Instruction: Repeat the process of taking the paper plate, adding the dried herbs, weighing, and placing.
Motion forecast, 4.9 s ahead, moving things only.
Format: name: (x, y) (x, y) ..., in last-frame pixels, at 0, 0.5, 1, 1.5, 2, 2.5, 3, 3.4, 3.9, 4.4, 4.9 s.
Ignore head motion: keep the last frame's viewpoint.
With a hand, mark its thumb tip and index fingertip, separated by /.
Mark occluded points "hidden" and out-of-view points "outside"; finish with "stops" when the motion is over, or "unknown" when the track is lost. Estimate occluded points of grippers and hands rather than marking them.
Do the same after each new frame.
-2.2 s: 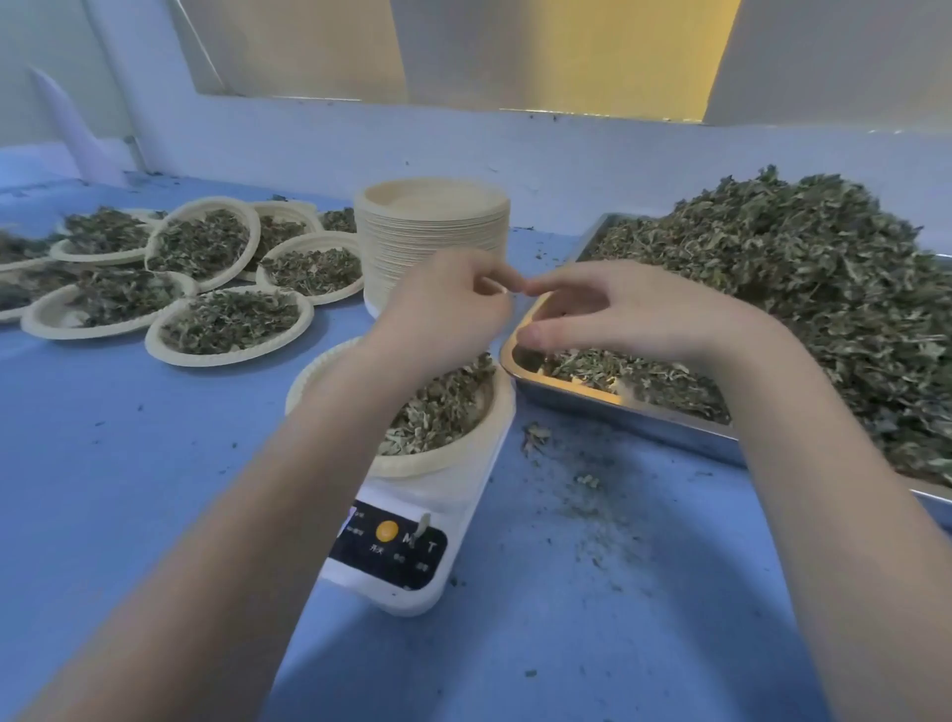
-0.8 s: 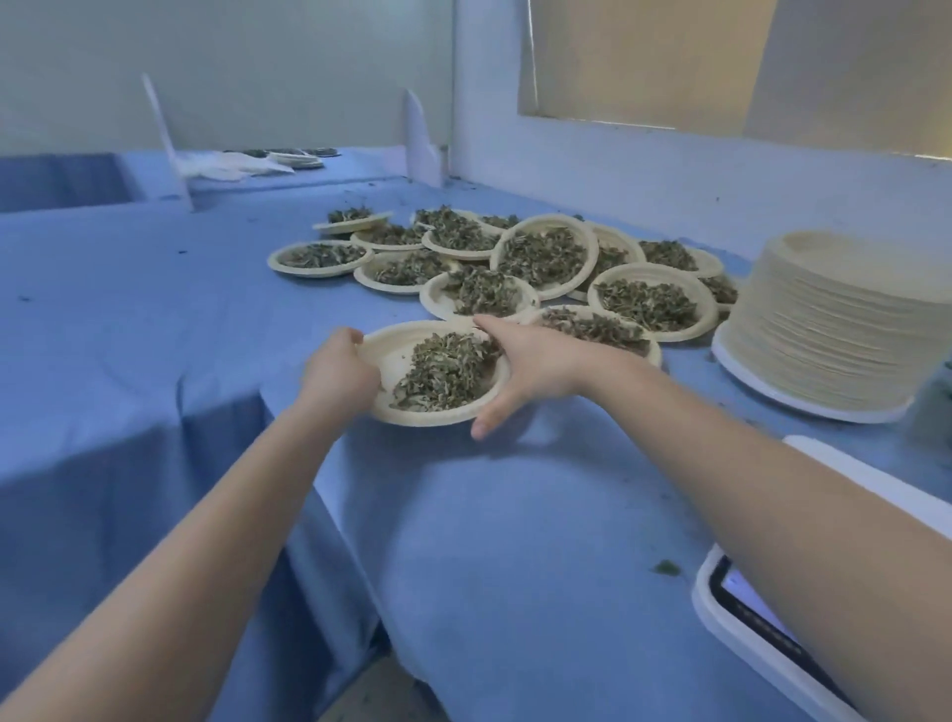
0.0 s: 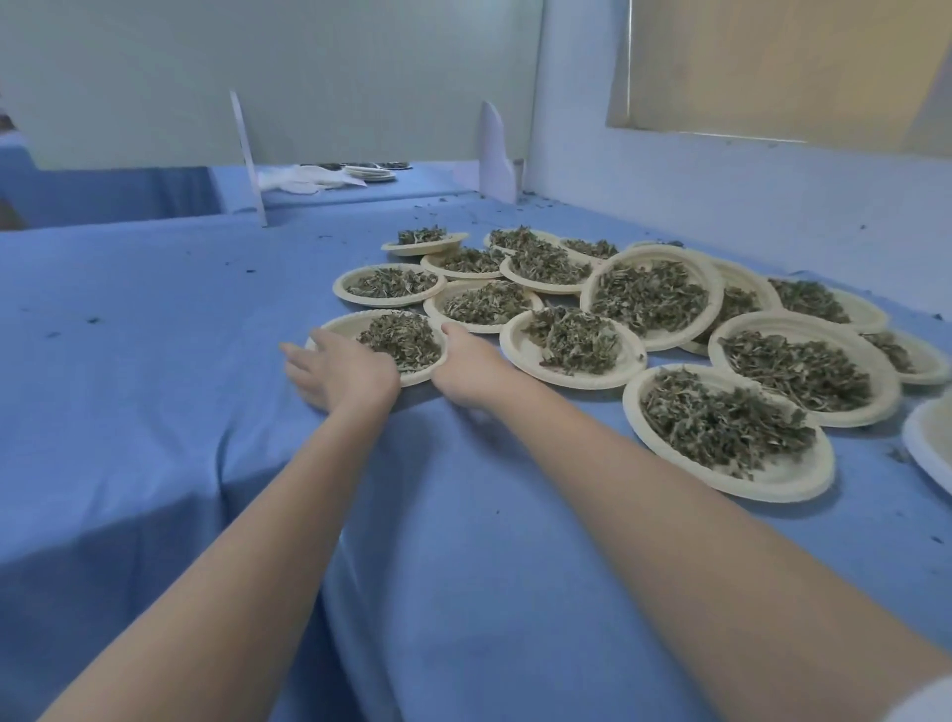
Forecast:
left hand: (358, 361)/(312, 338) (610, 320)/(595, 260) outside outside outside outside outside outside outside unknown
right hand: (442, 366)/(438, 334) (678, 326)/(655, 247) outside outside outside outside outside outside outside unknown

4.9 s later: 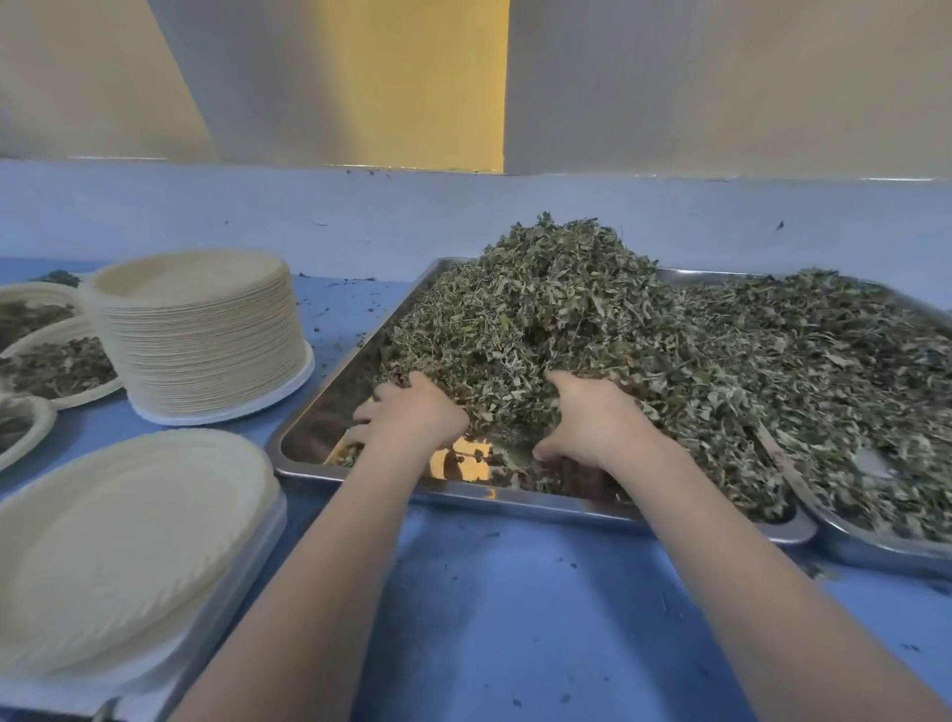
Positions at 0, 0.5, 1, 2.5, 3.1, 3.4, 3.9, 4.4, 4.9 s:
handful of dried herbs: hidden (485, 410) (486, 426) (138, 454) (122, 529) stops
pinch of dried herbs: hidden hidden hidden hidden hidden hidden hidden (47, 444) (71, 402)
left hand: (442, 422)/(409, 381) (430, 422)/(434, 372) (437, 437)/(467, 373) (86, 507)/(123, 433) outside/(57, 408) (17, 448)/(61, 423) (19, 459)/(46, 434) outside/(24, 392) (52, 350)/(99, 333)
right hand: (534, 449)/(549, 382) (496, 467)/(490, 358) (495, 474)/(478, 376) (77, 522)/(100, 455) (67, 482)/(64, 463) (57, 470)/(63, 455) (0, 527)/(34, 465) (40, 426)/(14, 419) (69, 372)/(21, 359)

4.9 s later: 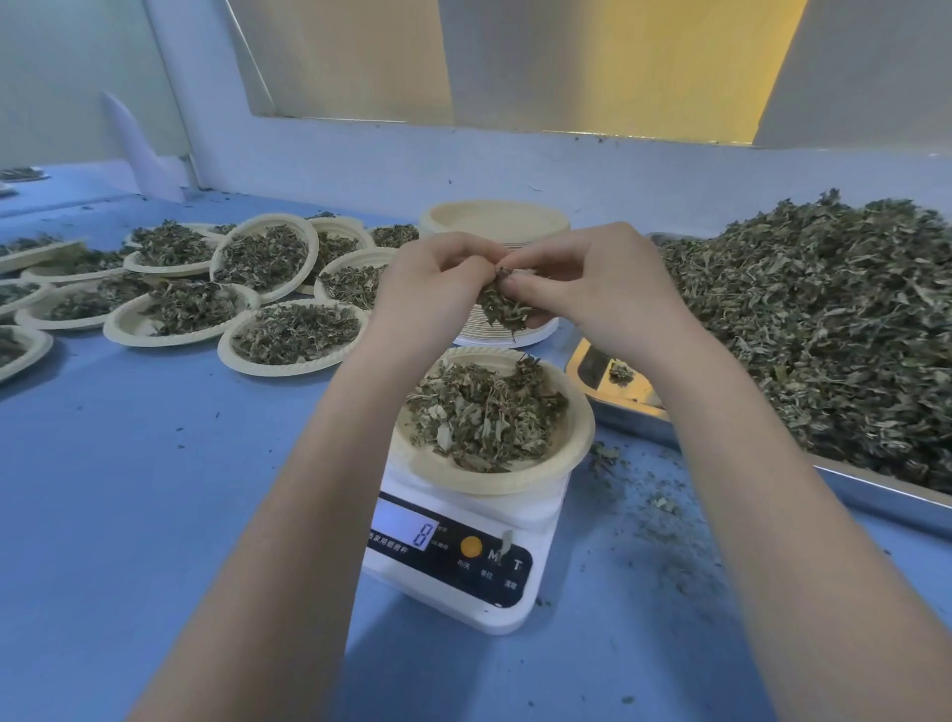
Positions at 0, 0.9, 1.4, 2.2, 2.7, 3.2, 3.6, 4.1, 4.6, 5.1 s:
paper plate: (494, 420) (494, 420) (494, 420) (483, 417) (271, 408) (70, 431) (64, 380) stops
handful of dried herbs: (485, 412) (485, 412) (485, 412) (481, 409) (270, 404) (70, 427) (64, 376) (57, 369) stops
pinch of dried herbs: (504, 304) (610, 314) hidden hidden hidden hidden hidden hidden hidden hidden
left hand: (483, 263)/(520, 254) (516, 255)/(538, 237) (474, 283)/(501, 276) (420, 340)/(410, 317) (201, 327)/(200, 305) outside (5, 380)/outside (44, 360)/outside (399, 253)/(392, 228) (486, 232)/(487, 246)
right hand: (501, 281)/(489, 265) (603, 299)/(593, 293) (499, 346)/(495, 336) (559, 501)/(501, 339) (314, 486)/(308, 330) (114, 475)/(121, 351) (149, 384)/(159, 345) (166, 352)/(147, 319) (406, 276)/(385, 239) (486, 235)/(492, 261)

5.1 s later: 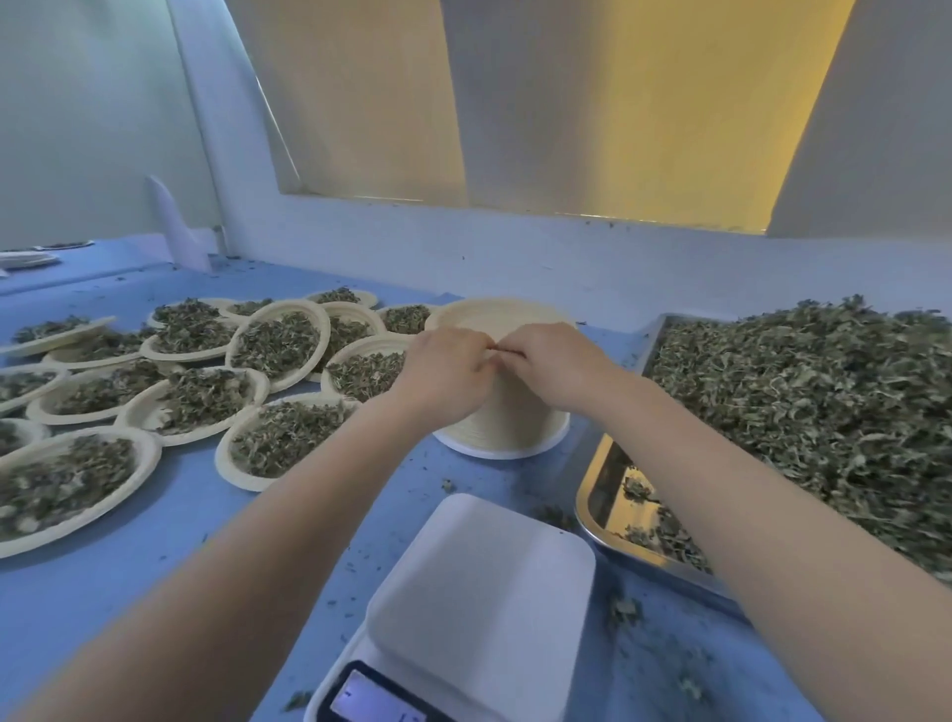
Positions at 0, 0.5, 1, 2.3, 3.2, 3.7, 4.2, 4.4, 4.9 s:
paper plate: (500, 320) (497, 311) (505, 307) (499, 581) stops
left hand: (491, 349)/(493, 356) (495, 322)/(496, 333) (496, 294)/(502, 303) (428, 580)/(475, 554) (453, 482)/(477, 479) (736, 525)/(759, 480) (779, 565)/(742, 495) (779, 552)/(747, 450) (788, 596)/(734, 474)
right hand: (491, 348)/(498, 370) (487, 323)/(494, 354) (503, 300)/(497, 323) (466, 580)/(446, 558) (468, 490)/(453, 489) (751, 500)/(747, 503) (808, 563)/(781, 520) (839, 532)/(775, 463) (829, 518)/(731, 474)

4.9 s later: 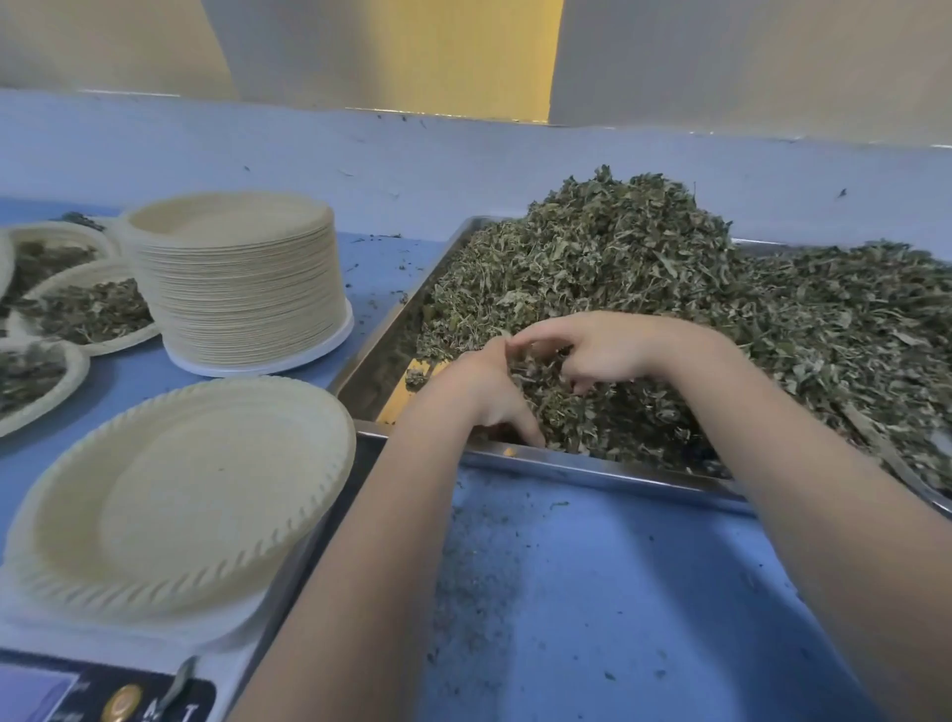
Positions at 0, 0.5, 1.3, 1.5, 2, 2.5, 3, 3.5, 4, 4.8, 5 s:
handful of dried herbs: (547, 395) (550, 396) (308, 358) (203, 413) (179, 482) stops
pinch of dried herbs: hidden hidden hidden hidden hidden hidden hidden (163, 414) (135, 351) hidden hidden
left hand: (541, 439)/(505, 345) (538, 432)/(526, 361) (269, 351)/(290, 322) (167, 458)/(177, 387) (88, 401)/(142, 367) (131, 385)/(176, 355) (128, 381)/(162, 335) (61, 348)/(103, 304) (90, 305)/(127, 281) (177, 323)/(213, 307) (166, 334)/(203, 319)
right hand: (576, 365)/(500, 344) (554, 430)/(519, 369) (301, 372)/(289, 343) (200, 447)/(185, 402) (101, 427)/(59, 381) (153, 392)/(119, 377) (155, 417)/(151, 378) (97, 397)/(86, 384) (129, 319)/(106, 293) (372, 372)/(342, 300) (274, 416)/(252, 328)

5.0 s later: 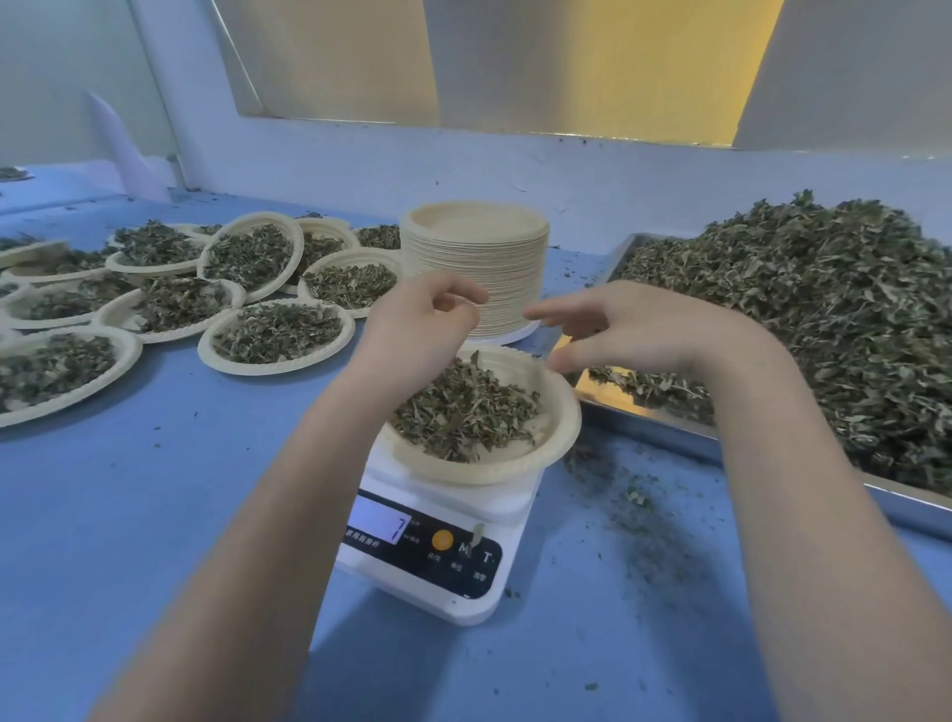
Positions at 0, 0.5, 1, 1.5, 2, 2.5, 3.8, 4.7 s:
paper plate: (480, 415) (472, 407) (306, 385) (167, 435) (180, 383) (168, 355) hidden (120, 374)
paper plate: (474, 223) (474, 223) (474, 223) (474, 223) (474, 223) (474, 223) (470, 215) (450, 279)
paper plate with dried herbs: (275, 335) (275, 335) (275, 335) (275, 335) (272, 295) (300, 283) (302, 292) (302, 292)
paper plate with dried herbs: (168, 308) (168, 308) (168, 308) (168, 308) (162, 307) (160, 290) stops
paper plate with dried herbs: (351, 281) (351, 281) (351, 281) (351, 281) (365, 270) (377, 270) (374, 259) (374, 259)
handful of dried herbs: (464, 409) (460, 403) (273, 380) (134, 435) (157, 377) (148, 350) hidden (114, 373)
left hand: (469, 301)/(492, 294) (422, 342)/(392, 324) (232, 308)/(236, 311) (103, 408)/(93, 425) (134, 364)/(126, 380) (115, 335)/(119, 355) (467, 232)/(468, 245) (452, 320)/(453, 330)
right hand: (535, 371)/(512, 305) (535, 482)/(491, 319) (342, 453)/(329, 282) (215, 476)/(186, 350) (227, 414)/(209, 318) (219, 384)/(206, 303) (473, 230)/(478, 257) (465, 330)/(450, 341)

